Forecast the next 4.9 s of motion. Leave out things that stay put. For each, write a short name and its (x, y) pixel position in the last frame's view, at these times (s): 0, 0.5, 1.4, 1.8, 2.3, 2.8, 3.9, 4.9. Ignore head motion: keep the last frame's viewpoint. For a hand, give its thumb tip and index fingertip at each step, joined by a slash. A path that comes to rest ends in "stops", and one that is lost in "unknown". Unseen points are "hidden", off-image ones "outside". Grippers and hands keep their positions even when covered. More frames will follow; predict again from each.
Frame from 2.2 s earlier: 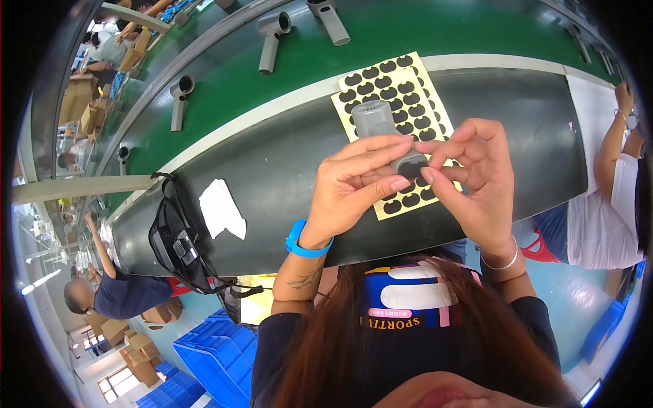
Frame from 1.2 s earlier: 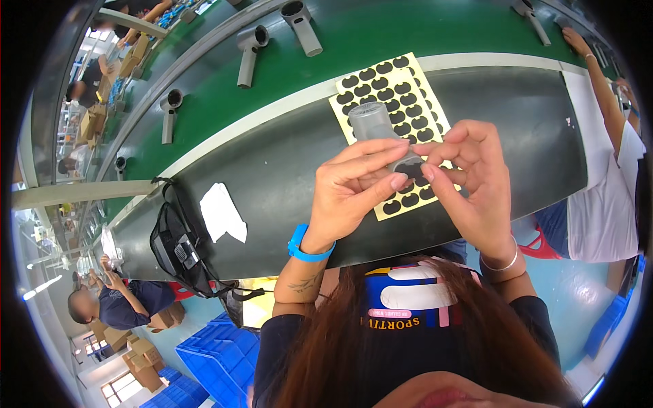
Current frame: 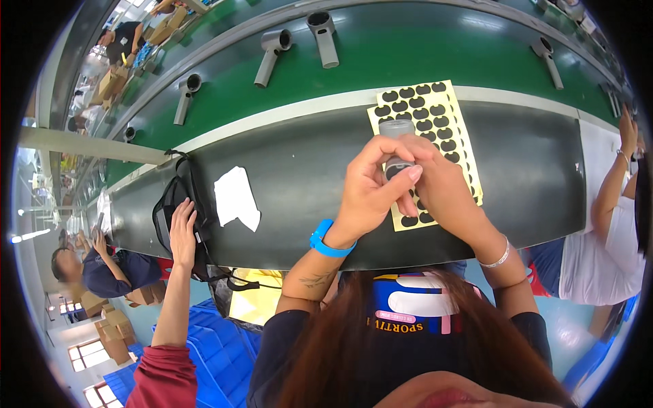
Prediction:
gray hair dryer housing: (398, 146) (370, 104) (323, 83) hidden hidden hidden hidden hidden
gray hair dryer housing: (323, 39) (323, 39) (336, 78) (338, 174) (405, 171) (419, 169) (486, 131) (430, 151)
black oval sticker: (398, 173) (408, 151) hidden hidden hidden hidden hidden hidden
left hand: (414, 171)/(408, 156) (387, 137)/(395, 125) (313, 59)/(293, 47) (326, 105)/(341, 108) (408, 114)/(416, 115) (413, 111)/(419, 117) (495, 165)/(497, 123) (437, 189)/(453, 160)
right hand: (413, 169)/(403, 148) (408, 127)/(375, 111) (453, 116)/(439, 93) (446, 171)/(440, 147) (433, 112)/(436, 105) (439, 104)/(442, 97) (513, 83)/(511, 73) (469, 191)/(489, 177)

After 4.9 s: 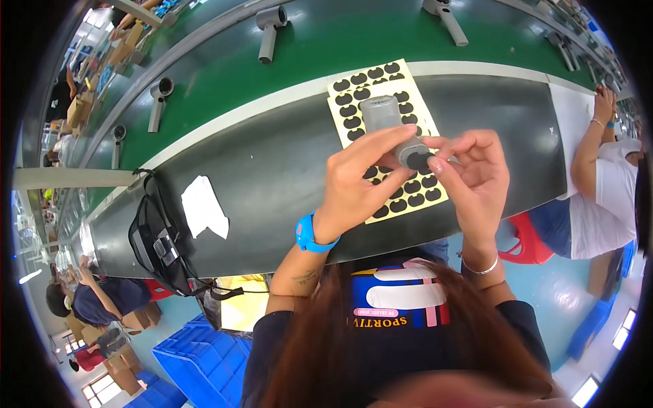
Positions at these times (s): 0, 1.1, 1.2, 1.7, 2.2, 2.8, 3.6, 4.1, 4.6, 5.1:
gray hair dryer housing: (388, 128) (345, 129) (347, 125) (373, 118) (376, 120) (421, 112) (238, 143) (186, 56) outside outside
gray hair dryer housing: (446, 18) (446, 18) (446, 18) (446, 18) (446, 18) (446, 18) (446, 18) (446, 18) (446, 18) (338, 11)
black oval sticker: (419, 161) (416, 163) (416, 162) (418, 163) (418, 164) (417, 163) (382, 147) hidden hidden hidden
left hand: (401, 166)/(413, 132) (406, 179)/(413, 137) (407, 179)/(413, 138) (408, 180)/(414, 138) (407, 180)/(415, 140) (407, 174)/(416, 143) (389, 157)/(398, 140) (393, 114)/(405, 111) (232, 77)/(215, 47) (341, 46)/(364, 39)
right hand: (435, 162)/(455, 144) (432, 166)/(454, 148) (433, 165)/(455, 148) (434, 166)/(454, 147) (433, 165)/(453, 146) (432, 164)/(452, 140) (384, 143)/(361, 115) (381, 100)/(362, 83) (435, 37)/(412, 16) (408, 104)/(408, 93)

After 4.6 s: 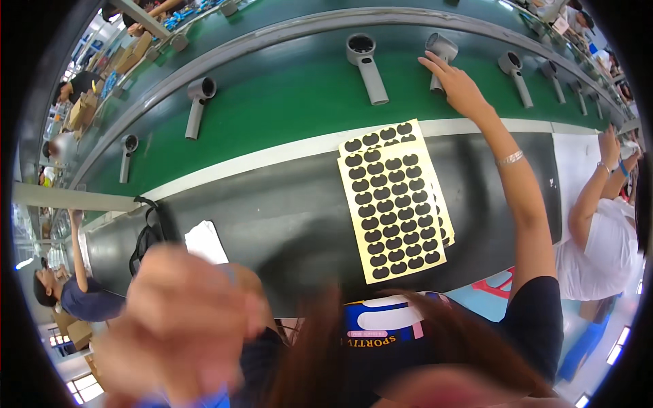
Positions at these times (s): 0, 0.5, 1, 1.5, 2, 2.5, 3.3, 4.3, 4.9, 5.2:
gray hair dryer housing: (440, 56) (430, 81) stops
gray hair dryer housing: (366, 66) (350, 58) (296, 142) (325, 171) (335, 173) (334, 174) (406, 223) (393, 225) (399, 227) (398, 227)
black oval sticker: hidden hidden hidden hidden hidden hidden (436, 208) (421, 255) stops
left hand: (249, 184)/(227, 144) (349, 94)/(373, 88) (304, 128)/(270, 106) (334, 168)/(307, 146) (329, 169)/(304, 150) (321, 170)/(297, 150) (380, 235)/(382, 207) (400, 255)/(410, 226) (407, 264)/(417, 231) (407, 262)/(417, 231)
right hand: (444, 86)/(423, 63) (413, 165)/(414, 153) (374, 159)/(380, 145) (373, 157)/(379, 145) (372, 156)/(374, 147) (368, 154)/(370, 149) (449, 207)/(453, 198) (436, 255)/(452, 235) (439, 257)/(457, 240) (439, 257)/(458, 239)

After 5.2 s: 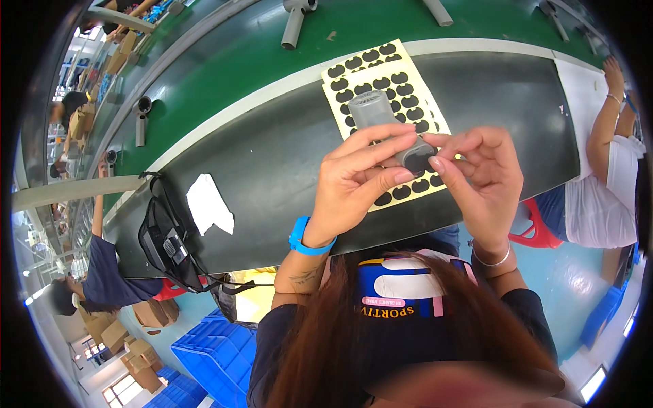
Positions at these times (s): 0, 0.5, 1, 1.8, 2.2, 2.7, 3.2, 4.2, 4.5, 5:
gray hair dryer housing: (381, 122) (380, 121) (380, 122) (375, 125) (356, 131) (369, 61) outside outside stops
gray hair dryer housing: (437, 10) (437, 10) (437, 10) (437, 10) (437, 10) (437, 10) (437, 10) (284, 159) (334, 173) (335, 174)
black oval sticker: (418, 162) (417, 162) (415, 162) (413, 163) (384, 163) (388, 129) hidden hidden hidden hidden
left hand: (404, 174)/(410, 136) (402, 171)/(409, 137) (402, 172)/(410, 141) (403, 174)/(411, 145) (382, 163)/(393, 147) (407, 126)/(412, 125) (373, 19)/(353, 5) (271, 98)/(276, 90) (347, 124)/(353, 120) (345, 122)/(355, 123)
right hand: (439, 164)/(457, 139) (436, 163)/(456, 141) (434, 164)/(454, 143) (433, 160)/(451, 130) (392, 153)/(364, 130) (383, 118)/(365, 91) outside (371, 68)/(367, 62) (368, 86)/(358, 76) (353, 90)/(352, 80)

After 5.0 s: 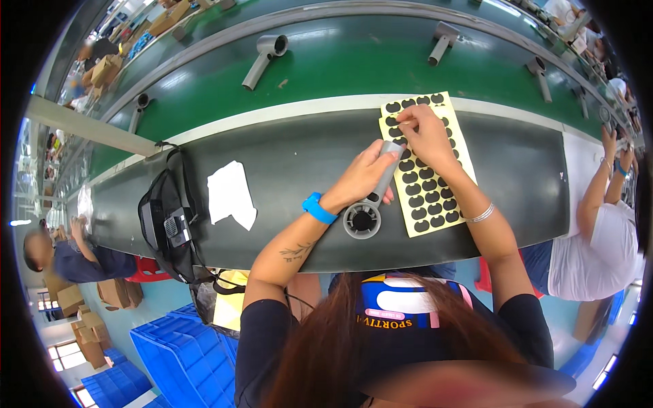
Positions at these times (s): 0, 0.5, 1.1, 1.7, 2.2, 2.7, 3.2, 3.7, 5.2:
gray hair dryer housing: (372, 196) (378, 194) (417, 177) (438, 185) (444, 179) (446, 179) (447, 178) (447, 178) (441, 178)
black oval sticker: hidden (425, 120) (493, 160) (447, 213) (455, 211) (456, 211) (456, 212) (457, 211) (447, 220)
left hand: (394, 152)/(397, 155) (397, 148)/(401, 147) (428, 186)/(430, 156) (432, 223)/(446, 190) (441, 223)/(453, 187) (441, 222)/(455, 191) (442, 221)/(455, 192) (443, 220)/(454, 194) (429, 229)/(441, 202)
right hand: (400, 127)/(401, 117) (430, 121)/(432, 118) (500, 168)/(502, 163) (460, 216)/(479, 199) (468, 212)/(484, 198) (469, 212)/(485, 198) (468, 213)/(485, 200) (467, 214)/(485, 201) (460, 225)/(492, 204)

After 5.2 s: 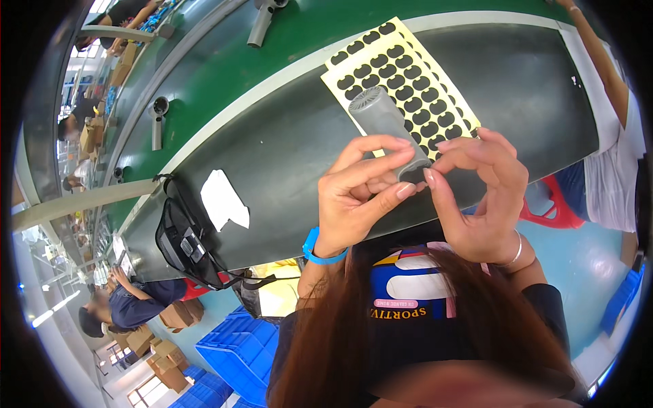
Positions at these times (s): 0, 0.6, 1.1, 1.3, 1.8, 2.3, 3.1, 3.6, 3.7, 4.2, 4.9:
gray hair dryer housing: (386, 124) (387, 127) (379, 130) (376, 132) (362, 125) outside outside stops
gray hair dryer housing: hidden hidden hidden hidden outside outside outside outside outside outside (435, 80)
black oval sticker: (414, 174) (419, 172) (408, 164) (396, 158) (403, 160) hidden hidden hidden hidden hidden hidden
black oval sticker: hidden hidden hidden hidden hidden hidden (404, 55) (467, 43) (487, 42) (501, 44) (477, 120)
left hand: (407, 186)/(409, 151) (411, 184)/(415, 150) (399, 177)/(402, 142) (396, 166)/(392, 137) (387, 151)/(396, 142) (371, 120)/(350, 84) (415, 101)/(388, 50) (402, 55)/(391, 34) (401, 10)/outside outside (454, 135)/(446, 94)
right hand: (443, 174)/(467, 142) (446, 170)/(463, 134) (451, 148)/(446, 102) (407, 154)/(386, 114) (413, 140)/(378, 119) outside (407, 56)/(408, 45) (466, 43)/(469, 39) (485, 42)/(489, 40) (504, 45)/(506, 43) (493, 119)/(508, 84)

